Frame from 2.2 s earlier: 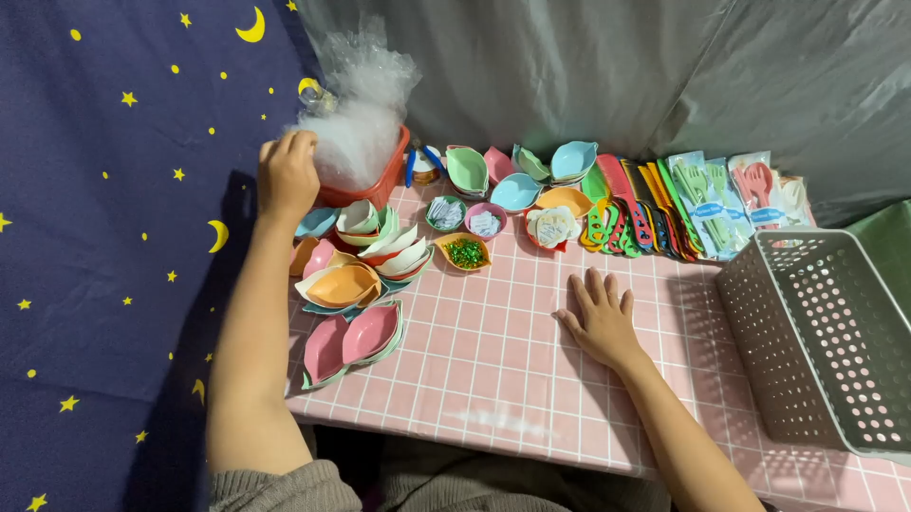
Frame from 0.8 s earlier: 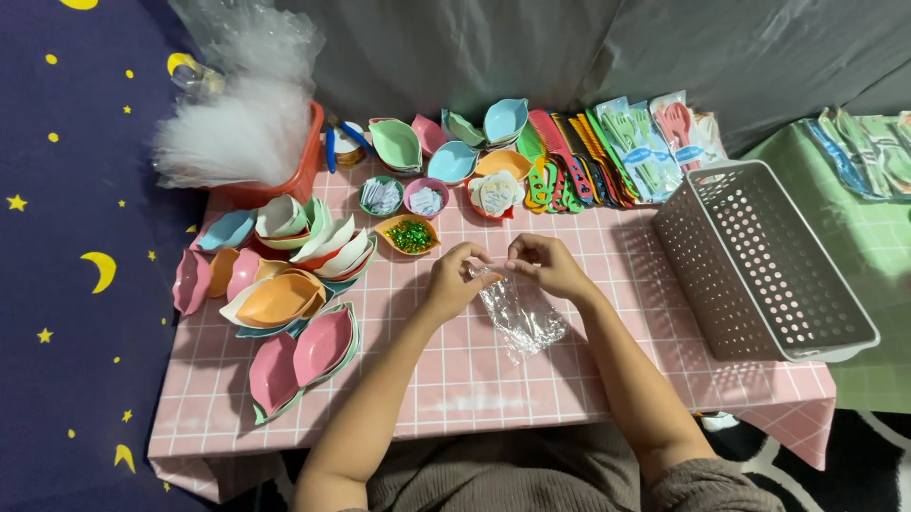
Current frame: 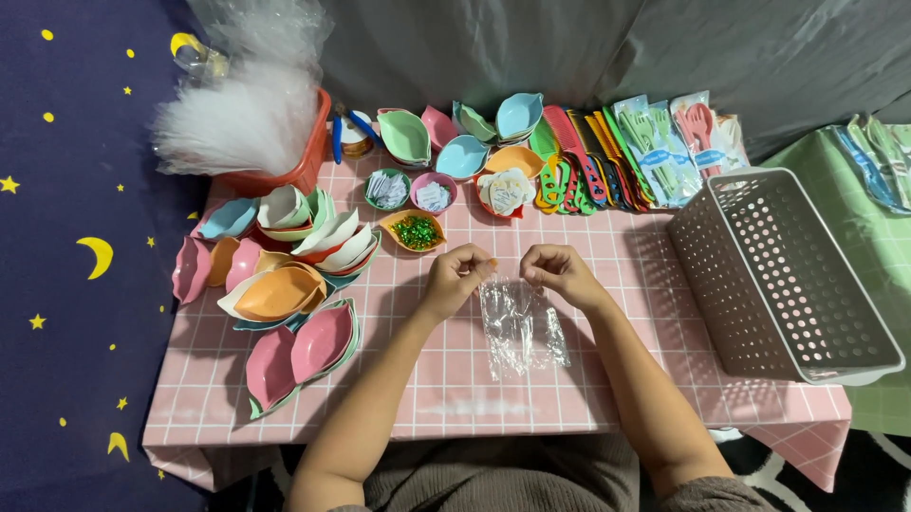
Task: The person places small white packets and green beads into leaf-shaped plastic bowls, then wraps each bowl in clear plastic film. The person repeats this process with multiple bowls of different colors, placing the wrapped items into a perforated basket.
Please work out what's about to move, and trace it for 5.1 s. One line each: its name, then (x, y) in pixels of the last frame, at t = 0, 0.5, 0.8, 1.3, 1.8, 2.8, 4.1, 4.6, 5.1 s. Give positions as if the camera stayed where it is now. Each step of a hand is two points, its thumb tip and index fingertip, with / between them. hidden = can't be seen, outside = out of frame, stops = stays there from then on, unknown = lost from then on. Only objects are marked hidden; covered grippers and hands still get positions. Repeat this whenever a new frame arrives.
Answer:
clear plastic bag: (522, 326) (520, 311) (522, 309) (520, 309) (520, 305) (518, 304) (517, 298) (513, 294) (518, 289)
white leaf-shaped bowl: (327, 230) (327, 230) (336, 225) (350, 216) (452, 181) (504, 225) (518, 225) (511, 247) (512, 262)
left hand: (496, 260)/(493, 268) (460, 253)/(463, 249) (378, 216)/(380, 215) (343, 221)/(348, 212) (453, 214)/(464, 213) (500, 257)/(502, 260) (489, 241)/(476, 221) (497, 243)/(492, 212) (497, 246)/(499, 229)
right hand: (520, 272)/(522, 276) (521, 267)/(521, 270) (524, 266)/(525, 270) (521, 267)/(521, 271) (523, 264)/(522, 269) (517, 266)/(515, 262) (530, 250)/(543, 203) (525, 251)/(527, 225) (530, 246)/(524, 234)

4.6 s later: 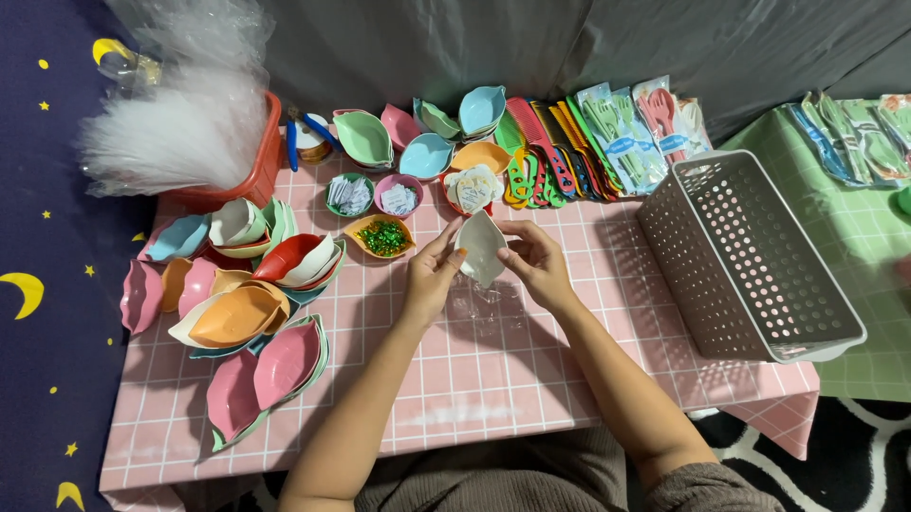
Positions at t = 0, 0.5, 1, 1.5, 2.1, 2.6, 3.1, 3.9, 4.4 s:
clear plastic bag: (485, 296) (491, 290) (491, 291) (491, 297) (488, 305) (491, 313) (480, 313) (457, 312) (465, 313)
white leaf-shaped bowl: (480, 247) (481, 263) (482, 277) (488, 298) (486, 310) (487, 317) (475, 318) (456, 321) (456, 321)
round pink cup of white packets: (397, 196) (397, 196) (397, 196) (397, 196) (397, 196) (397, 196) (397, 196) (427, 223) (500, 247)
left hand: (465, 244)/(458, 212) (466, 247)/(467, 229) (463, 250)/(462, 246) (464, 249)/(463, 250) (466, 251)/(463, 251) (480, 263)/(471, 261) (449, 278)/(446, 277) (415, 288)/(413, 285) (421, 289)/(427, 284)
right hand: (495, 251)/(495, 224) (499, 245)/(493, 233) (497, 245)/(495, 248) (485, 264)/(486, 249) (486, 255)/(488, 255) (477, 270)/(481, 261) (478, 240)/(477, 237) (437, 238)/(444, 238) (515, 244)/(515, 243)

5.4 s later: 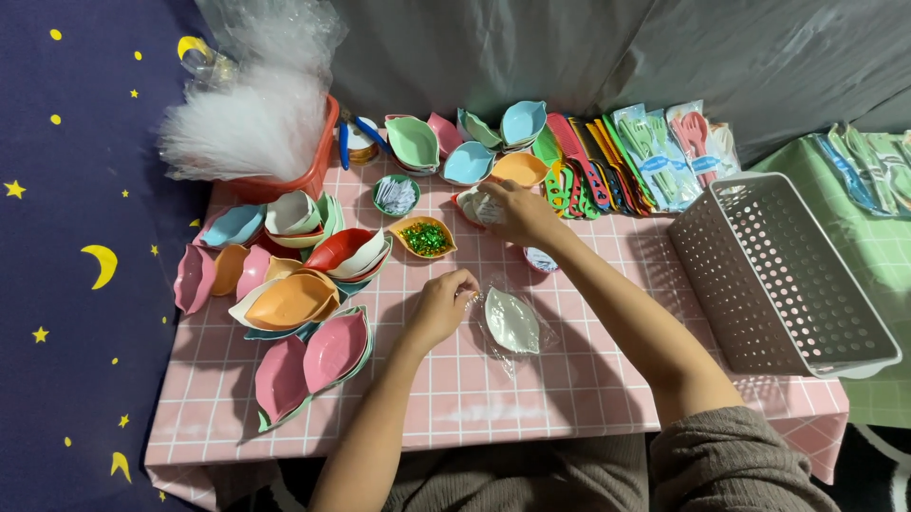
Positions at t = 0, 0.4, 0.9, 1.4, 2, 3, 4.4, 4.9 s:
clear plastic bag: (511, 324) (512, 324) (511, 321) (508, 318) (509, 316) (510, 317) (518, 298) (501, 308)
white leaf-shaped bowl: (511, 321) (511, 321) (511, 321) (511, 321) (511, 321) (511, 321) (527, 300) (509, 310)
round pink cup of white packets: (541, 257) (541, 257) (541, 257) (527, 213) stops
red dish of round white tags: (481, 208) (450, 201) stops
small white packet: hidden hidden hidden hidden hidden hidden (517, 259) (512, 279)
left hand: (470, 295)/(477, 291) (471, 293)/(476, 288) (468, 290)/(480, 287) (472, 280)/(482, 279) (474, 277)/(484, 279) (484, 278)/(485, 277) (504, 257)/(508, 255) (498, 253)/(505, 252)
right hand: (491, 229)/(477, 187) (461, 227)/(444, 179) (552, 283)/(542, 220) (521, 236)/(523, 197) (517, 215)/(519, 199) (532, 198)/(533, 192) (526, 256)/(525, 249) (521, 271)/(516, 261)

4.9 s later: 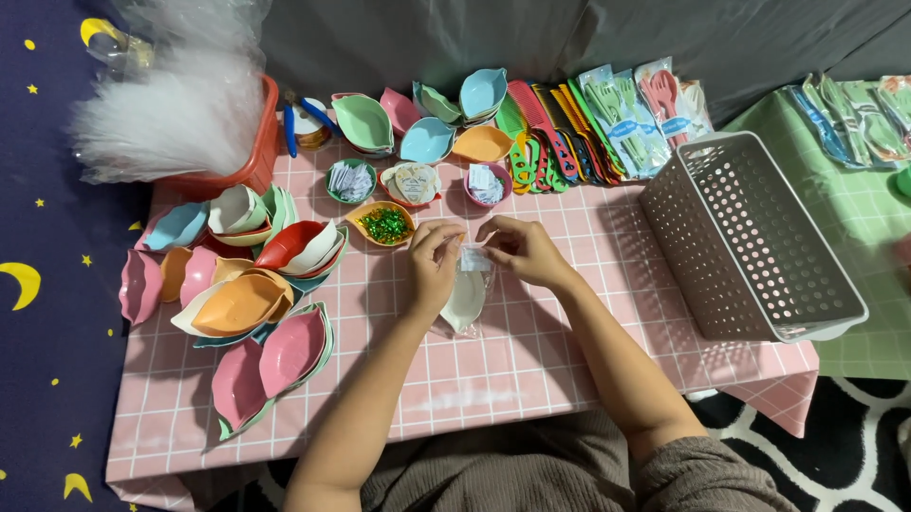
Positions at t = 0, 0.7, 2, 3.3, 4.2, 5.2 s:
clear plastic bag: (464, 292) (481, 248) (485, 248) (478, 263) (479, 279) (481, 279)
white leaf-shaped bowl: (464, 296) (480, 249) (484, 248) (478, 269) (479, 282) (481, 282)
small white packet: (474, 260) (489, 218) (484, 252) (478, 264) hidden hidden
left hand: (457, 234)/(465, 232) (499, 269)/(442, 200) (491, 278)/(451, 204) (468, 234)/(472, 228) (479, 243)/(479, 235) (467, 238)/(471, 223)
right hand: (483, 251)/(477, 241) (496, 219)/(502, 212) (497, 215)/(498, 204) (487, 219)/(479, 226) (487, 229)/(477, 245) (482, 235)/(475, 242)

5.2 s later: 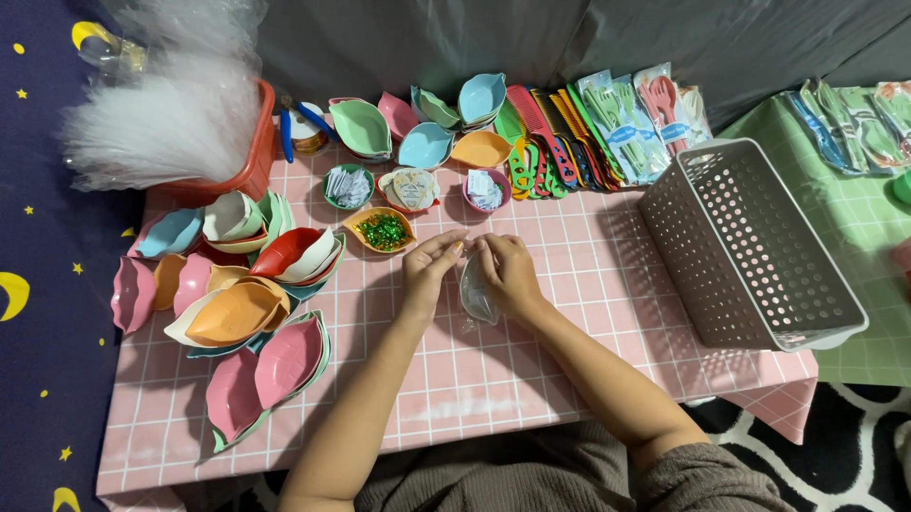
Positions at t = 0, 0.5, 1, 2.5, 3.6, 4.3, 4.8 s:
left hand: (464, 246)/(467, 231) (464, 249)/(461, 239) (466, 251)/(460, 237) (395, 244)/(387, 239) (377, 227)/(384, 220) (377, 239)/(382, 242) (380, 241)/(381, 237)

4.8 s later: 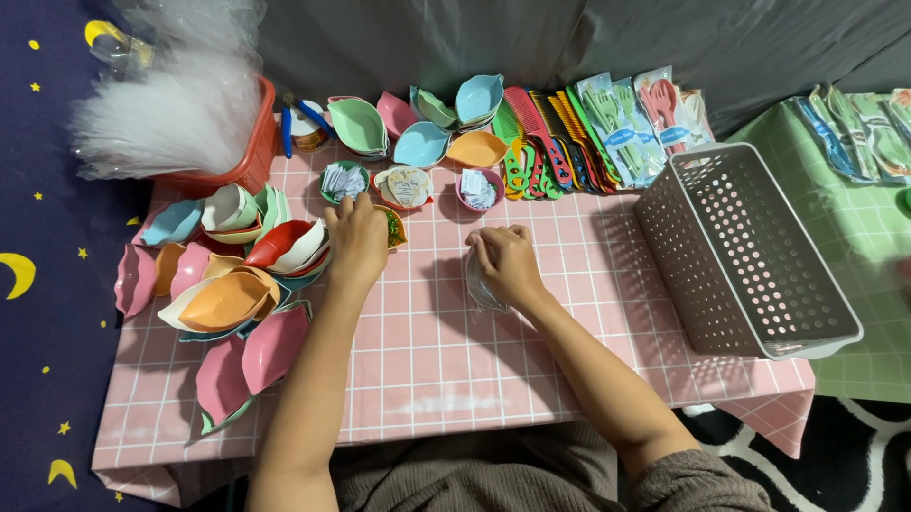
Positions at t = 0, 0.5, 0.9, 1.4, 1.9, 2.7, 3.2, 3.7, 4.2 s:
small shiny twist tie: hidden hidden hidden hidden (386, 212) (458, 235) (455, 244) (460, 242) (464, 243)
left hand: (374, 237)/(375, 233) (362, 222)/(371, 219) (358, 222)/(370, 222) (381, 231)/(385, 231) (387, 218)/(389, 213) (455, 235)/(455, 221) (453, 242)/(459, 231) (457, 246)/(464, 231) (461, 247)/(465, 229)
right hand: (472, 240)/(472, 247) (472, 241)/(471, 249) (470, 241)/(474, 252) (470, 242)/(469, 248) (471, 242)/(472, 251) (468, 238)/(462, 233) (457, 252)/(457, 248) (459, 243)/(460, 241) (461, 239)/(463, 235)

